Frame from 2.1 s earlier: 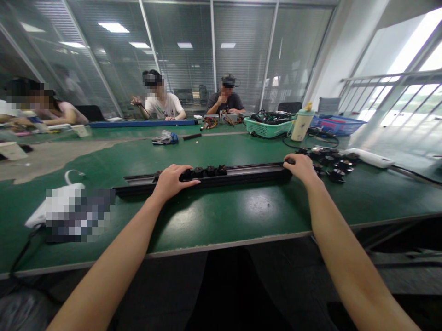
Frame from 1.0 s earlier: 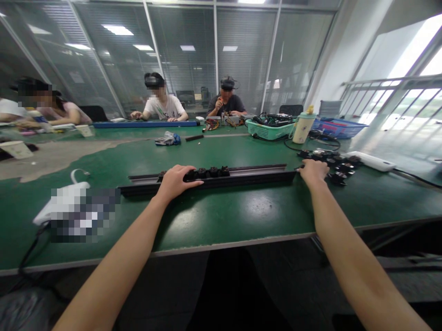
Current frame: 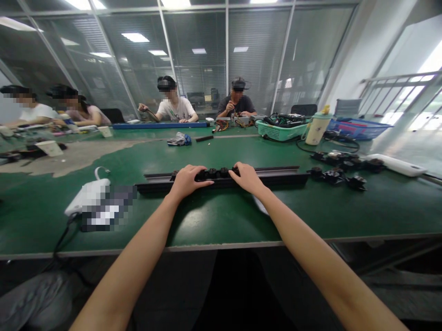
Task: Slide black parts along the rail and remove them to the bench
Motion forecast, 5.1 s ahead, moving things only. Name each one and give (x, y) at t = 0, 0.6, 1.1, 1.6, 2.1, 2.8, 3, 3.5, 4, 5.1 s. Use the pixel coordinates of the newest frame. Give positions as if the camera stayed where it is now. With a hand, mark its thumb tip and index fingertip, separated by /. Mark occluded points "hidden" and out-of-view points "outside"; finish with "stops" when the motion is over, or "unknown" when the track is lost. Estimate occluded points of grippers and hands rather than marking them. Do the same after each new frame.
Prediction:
black plastic part: (235, 172) (237, 171) (237, 171) (238, 170) (240, 170) (241, 170) (242, 170) (244, 170) (246, 170) (249, 169)
right hand: (230, 171)/(233, 171) (230, 171)/(232, 171) (232, 171)/(233, 171) (233, 171)/(235, 171) (234, 171)/(236, 170) (236, 170)/(239, 170) (237, 170)/(239, 170) (240, 170)/(241, 169) (241, 170)/(243, 170) (244, 171)/(246, 169)

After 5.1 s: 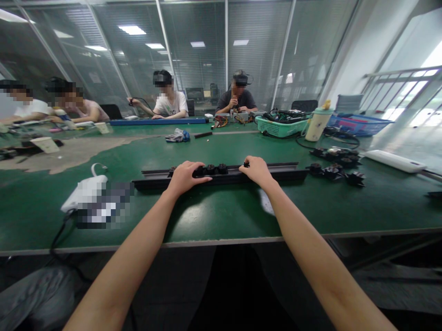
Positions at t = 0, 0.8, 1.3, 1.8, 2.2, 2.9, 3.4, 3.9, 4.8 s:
black plastic part: (247, 165) (249, 165) (250, 165) (251, 165) (252, 165) (253, 165) (255, 164) (256, 164) (259, 164)
right hand: (242, 167)/(244, 166) (243, 167)/(246, 165) (244, 167)/(248, 165) (245, 166)/(249, 165) (246, 166)/(250, 165) (247, 166)/(251, 164) (249, 165)/(253, 164) (251, 165)/(255, 164) (254, 164)/(258, 163)

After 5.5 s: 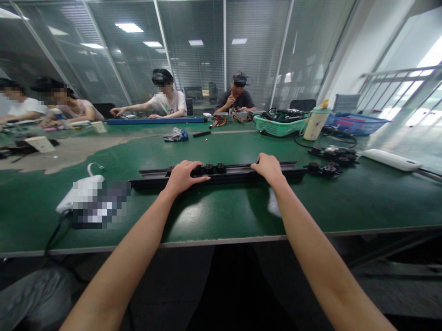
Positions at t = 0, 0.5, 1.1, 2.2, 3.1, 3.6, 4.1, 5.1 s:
black plastic part: (259, 163) (262, 164) (263, 163) (267, 163) (268, 163) (270, 163) (271, 164) (274, 164)
right hand: (254, 165)/(258, 162) (255, 165)/(257, 164) (256, 165)/(258, 163) (260, 164)/(261, 163) (263, 163)/(264, 162) (264, 163)/(266, 162) (266, 163)/(267, 161) (268, 163)/(271, 162)

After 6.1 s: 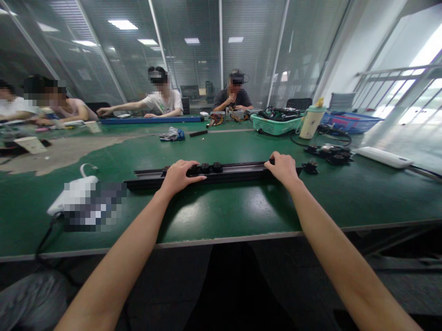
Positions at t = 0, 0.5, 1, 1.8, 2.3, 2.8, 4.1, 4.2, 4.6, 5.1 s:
black plastic part: (272, 162) (273, 162) (274, 162) (279, 161) (281, 161) (284, 161) (289, 160) (289, 160) (292, 160) (293, 159)
right hand: (267, 162)/(270, 160) (268, 162)/(271, 160) (270, 161)/(272, 160) (275, 161)/(278, 160) (276, 161)/(279, 160) (279, 161)/(283, 159) (283, 162)/(286, 159) (283, 162)/(288, 159) (285, 162)/(293, 160) (285, 163)/(291, 163)

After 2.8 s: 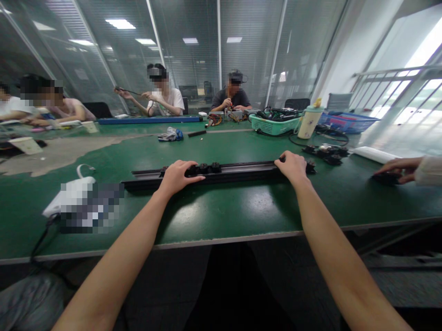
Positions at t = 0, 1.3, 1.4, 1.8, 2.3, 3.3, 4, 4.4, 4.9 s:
black plastic part: (282, 161) (287, 160) (288, 160) (290, 160) (291, 159) (298, 160) (306, 164) (309, 165) (313, 167)
right hand: (277, 161)/(281, 159) (281, 162)/(285, 159) (282, 162)/(287, 159) (284, 162)/(291, 160) (284, 162)/(289, 163) (291, 161)/(296, 158) (301, 164)/(307, 163) (308, 157)/(312, 151) (207, 168)/(211, 165)

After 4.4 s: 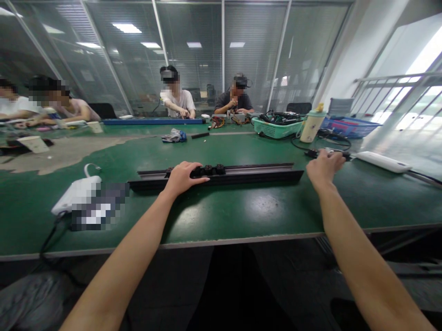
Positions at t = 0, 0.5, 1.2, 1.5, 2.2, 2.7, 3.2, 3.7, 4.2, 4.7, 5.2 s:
black plastic part: (220, 169) (219, 169) (220, 169) (220, 168) (222, 168) (224, 169) (226, 169) (227, 168) (230, 167) stops
right hand: (311, 161)/(315, 155) (213, 169)/(217, 166) (217, 170)/(218, 169) (217, 169)/(219, 169) (220, 169)/(221, 168) (221, 169)/(224, 168) (222, 169)/(224, 167) (223, 170)/(225, 167) (225, 168)/(227, 167) stops

